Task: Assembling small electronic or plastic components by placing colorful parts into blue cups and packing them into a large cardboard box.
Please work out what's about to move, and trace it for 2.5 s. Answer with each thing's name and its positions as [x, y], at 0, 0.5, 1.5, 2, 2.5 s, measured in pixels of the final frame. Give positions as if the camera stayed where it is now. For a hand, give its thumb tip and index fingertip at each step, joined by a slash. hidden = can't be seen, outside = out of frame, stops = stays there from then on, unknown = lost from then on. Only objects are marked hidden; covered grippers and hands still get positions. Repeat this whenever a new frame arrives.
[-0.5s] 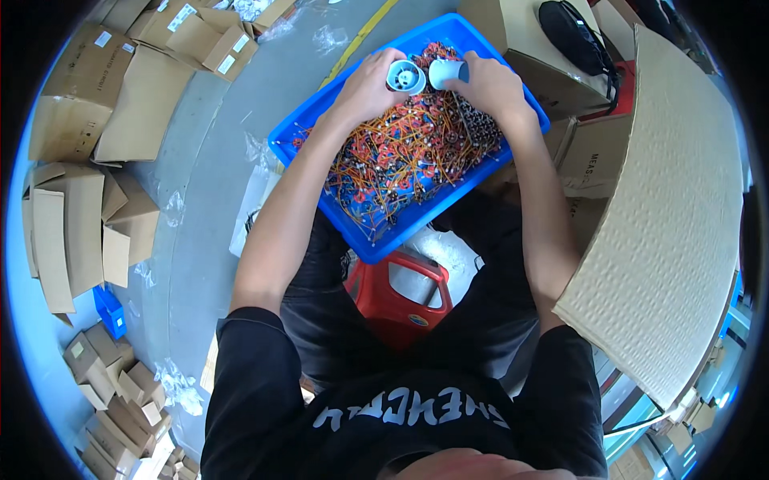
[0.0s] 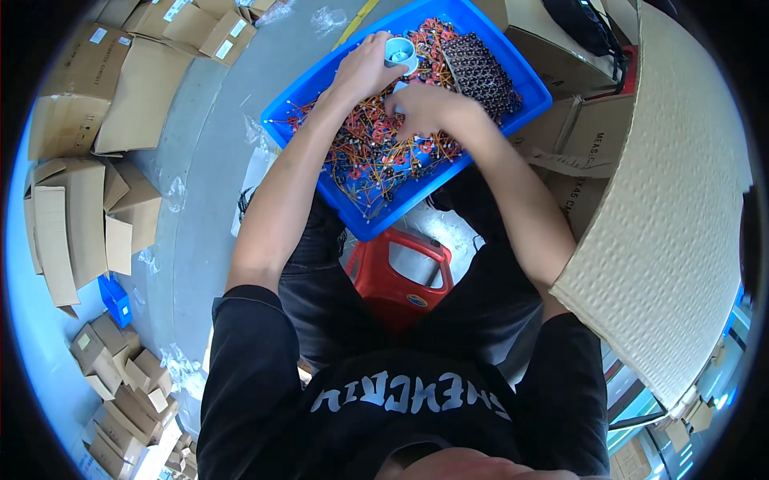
light blue plastic cup: [400, 55] [419, 46] [419, 46] [419, 46] hidden
light blue plastic cup: [401, 96] [409, 89] [426, 73] [441, 78] [432, 37]
left hand: [404, 69]/[387, 38] [378, 95]/[367, 80] [404, 77]/[390, 59] [436, 94]/[423, 62] [445, 58]/[428, 16]
right hand: [404, 134]/[398, 118] [415, 92]/[417, 88] [443, 70]/[455, 66] [471, 50]/[470, 47] [488, 5]/[494, 0]

